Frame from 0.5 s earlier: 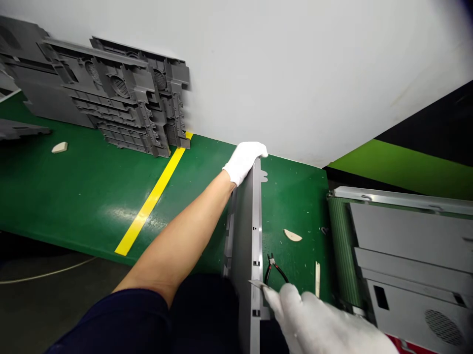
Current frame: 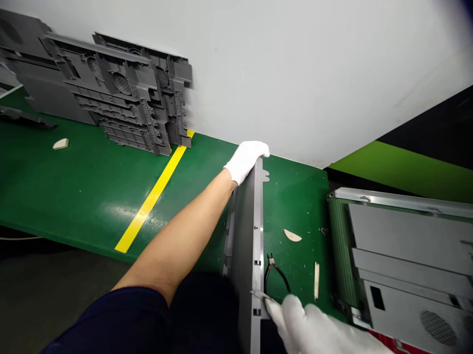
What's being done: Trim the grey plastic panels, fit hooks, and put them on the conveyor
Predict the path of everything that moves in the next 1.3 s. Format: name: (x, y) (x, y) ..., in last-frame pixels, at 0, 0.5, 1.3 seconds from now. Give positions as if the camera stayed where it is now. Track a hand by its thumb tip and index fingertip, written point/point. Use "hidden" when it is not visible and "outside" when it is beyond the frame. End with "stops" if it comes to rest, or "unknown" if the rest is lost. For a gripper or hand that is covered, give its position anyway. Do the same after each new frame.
grey plastic panel: (248, 254) (245, 248) (241, 237)
metal utility knife: hidden (268, 260) (251, 161)

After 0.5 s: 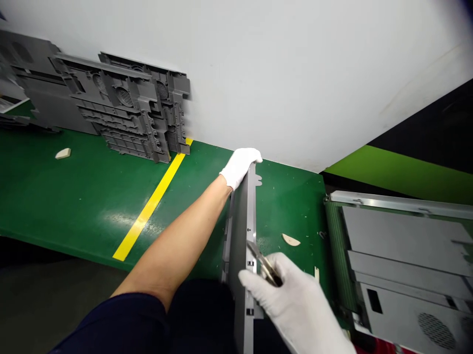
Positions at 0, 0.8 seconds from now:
grey plastic panel: (243, 252) (238, 241)
metal utility knife: (264, 263) (247, 167)
right hand: (248, 281)/(266, 296) (249, 166)/(266, 180)

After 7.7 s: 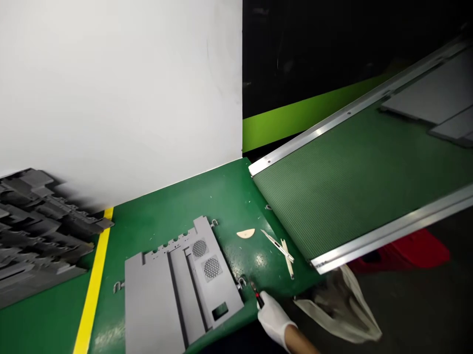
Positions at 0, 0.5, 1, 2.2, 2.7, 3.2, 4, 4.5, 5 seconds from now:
grey plastic panel: (177, 293) (177, 293) (181, 283) (186, 275) (186, 275) (186, 275) (186, 282) (183, 282) (182, 281)
red and black cutting pliers: (257, 295) (255, 315) (251, 312) (249, 299) (247, 296) (243, 279) (236, 254) (221, 234) (221, 232)
right hand: (263, 307)/(256, 304) (263, 337)/(254, 327) (256, 328)/(251, 323) (245, 298)/(252, 314) (245, 299)/(252, 315) unknown

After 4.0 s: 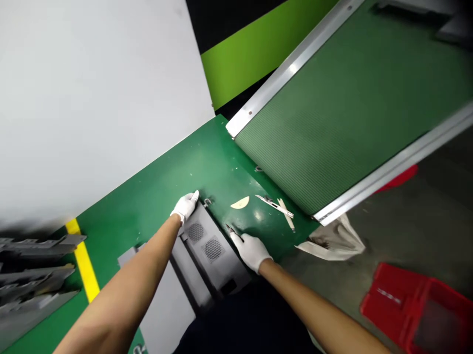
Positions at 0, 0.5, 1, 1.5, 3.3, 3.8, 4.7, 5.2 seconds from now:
grey plastic panel: (188, 273) (182, 275) (178, 274) (174, 264) hidden (193, 286) (197, 292) (197, 292)
red and black cutting pliers: (234, 232) (212, 216) (211, 213) (209, 212) (259, 263) (254, 259) (251, 255) (250, 257)
left hand: (200, 191)/(200, 197) (195, 196)/(199, 200) (210, 200)/(210, 203) (203, 199)/(204, 203) unknown
right hand: (235, 233)/(239, 246) (210, 216)/(219, 228) (208, 214)/(219, 223) (211, 218)/(215, 218) (261, 265)/(269, 279) (253, 261)/(262, 269) (250, 259)/(260, 267) (247, 261)/(257, 267)

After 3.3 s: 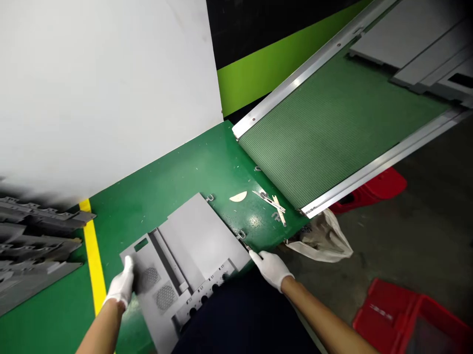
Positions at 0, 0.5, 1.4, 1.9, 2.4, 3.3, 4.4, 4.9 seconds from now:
grey plastic panel: hidden (189, 261) (196, 245) (196, 245) (196, 245) (187, 251) (190, 240) (190, 240)
red and black cutting pliers: (250, 250) (246, 245) (244, 241) (243, 242) (235, 245) (214, 212) (207, 202) (209, 202)
small grey plastic hook: (241, 234) (241, 234) hidden hidden (239, 225) (273, 229) stops
right hand: (251, 251)/(258, 265) (245, 246)/(252, 256) (242, 245)/(251, 255) (239, 245)/(248, 254) (235, 249)/(246, 257) (215, 215)/(221, 226) (205, 206)/(215, 215) (208, 207)/(216, 214)

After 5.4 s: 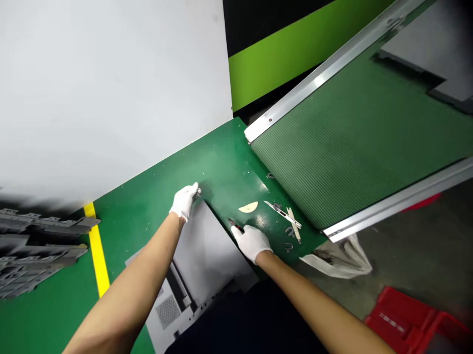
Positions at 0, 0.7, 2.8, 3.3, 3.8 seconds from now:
grey plastic panel: (194, 270) (194, 270) (194, 270) (198, 271) (163, 319)
metal utility knife: (282, 213) (282, 213) (282, 213) (282, 213) (269, 219)
red and black cutting pliers: (235, 225) (250, 230) stops
left hand: (200, 183)/(201, 192) (280, 204)/(275, 197) (304, 261)/(313, 255) (215, 200)/(204, 205) (105, 216)/(110, 236)
right hand: (230, 226)/(239, 234) (288, 247)/(281, 231) unknown

